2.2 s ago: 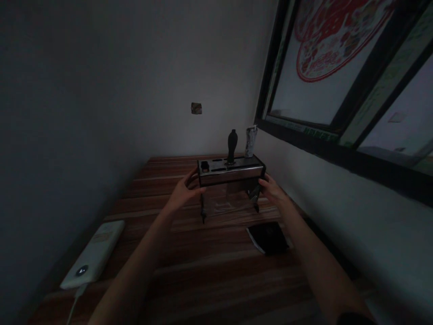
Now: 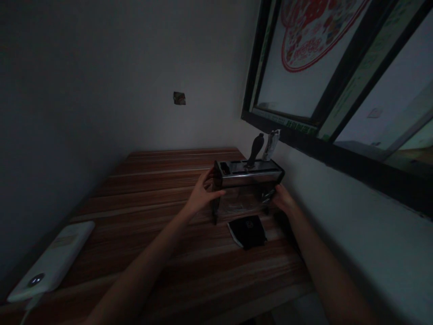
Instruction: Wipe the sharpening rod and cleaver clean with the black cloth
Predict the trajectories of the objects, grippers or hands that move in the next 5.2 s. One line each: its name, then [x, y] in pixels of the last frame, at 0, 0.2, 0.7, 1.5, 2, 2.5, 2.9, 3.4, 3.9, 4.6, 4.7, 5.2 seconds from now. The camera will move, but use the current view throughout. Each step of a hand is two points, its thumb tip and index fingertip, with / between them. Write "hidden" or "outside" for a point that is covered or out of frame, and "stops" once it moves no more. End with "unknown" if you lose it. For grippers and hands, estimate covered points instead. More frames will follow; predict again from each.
left hand: [224, 192]/[216, 168] [225, 192]/[215, 168] [225, 191]/[215, 168] [190, 204]/[195, 209] [198, 212]/[203, 223] stops
right hand: [275, 185]/[269, 180] [275, 184]/[267, 180] [276, 185]/[271, 179] [213, 221]/[208, 234] [182, 245]/[192, 260] [182, 243]/[191, 261] [182, 245]/[190, 262] stops

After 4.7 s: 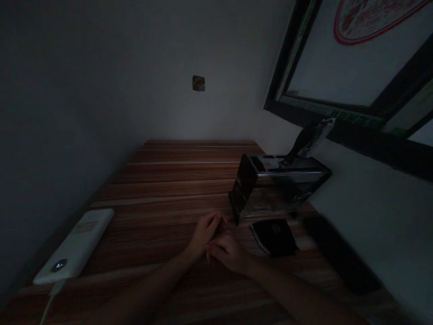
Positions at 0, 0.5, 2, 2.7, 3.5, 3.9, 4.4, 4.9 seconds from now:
left hand: [222, 213]/[225, 225] [222, 213]/[226, 224] [223, 213]/[226, 225] [222, 213]/[226, 225] [221, 212]/[224, 223] [218, 211]/[221, 218] [228, 199]/[226, 191] [261, 191]/[246, 162]
right hand: [206, 246]/[210, 267] [207, 246]/[209, 266] [205, 246]/[210, 267] [206, 246]/[211, 267] [200, 255]/[208, 263] [199, 264]/[205, 265] [320, 217]/[313, 217] [324, 188]/[316, 170]

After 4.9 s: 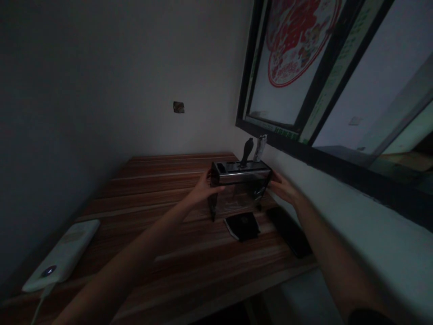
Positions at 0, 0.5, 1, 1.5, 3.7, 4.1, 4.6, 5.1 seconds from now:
knife rack with sharpening rod and cleaver: [239, 188] [240, 186] [240, 187] [225, 179] [136, 189] stops
black cloth: [242, 227] [242, 227] [242, 227] [242, 227] [242, 227] [242, 227] [244, 228] [232, 224]
left hand: [225, 188]/[216, 169] [222, 189]/[215, 169] [222, 188]/[215, 168] [199, 182]/[197, 160] [106, 193]/[106, 176] [111, 198]/[113, 191] [233, 222]/[232, 216] [222, 217]/[223, 212]
right hand: [270, 182]/[267, 170] [267, 181]/[261, 175] [266, 179]/[262, 175] [252, 175]/[249, 170] [167, 183]/[174, 164] [208, 201]/[207, 196] [245, 219]/[244, 214] [237, 217]/[236, 213]

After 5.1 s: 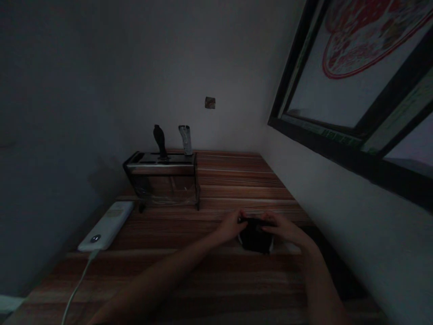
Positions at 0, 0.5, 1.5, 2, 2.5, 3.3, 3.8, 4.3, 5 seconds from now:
black cloth: [256, 235] [204, 234] [164, 227] stops
left hand: [245, 224]/[246, 218] [197, 221]/[201, 215] [154, 218]/[158, 213] [159, 212]/[165, 207] [227, 223]/[227, 232] [226, 233]/[234, 233] [226, 236]/[234, 237] stops
right hand: [262, 228]/[261, 223] [219, 229]/[219, 220] [183, 221]/[176, 217] [180, 231]/[179, 217] [225, 207]/[215, 211] [217, 215]/[209, 220] [214, 220]/[206, 227] stops

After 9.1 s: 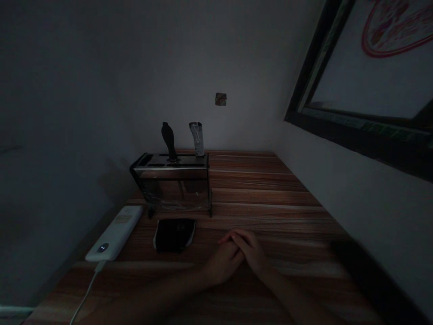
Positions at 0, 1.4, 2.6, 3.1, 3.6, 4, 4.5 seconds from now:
knife rack with sharpening rod and cleaver: [175, 183] [175, 183] [177, 183] [202, 179] [237, 187] stops
left hand: [245, 250]/[253, 252] [128, 178]/[134, 170] [145, 182]/[154, 172] [169, 174]/[174, 157] [206, 188]/[206, 166] [210, 187]/[209, 167] [211, 188]/[209, 167]
right hand: [231, 232]/[222, 241] [216, 183]/[219, 172] [206, 183]/[208, 164] [233, 179]/[233, 162] [269, 186]/[267, 171] [271, 188]/[270, 174] [270, 188]/[268, 175]

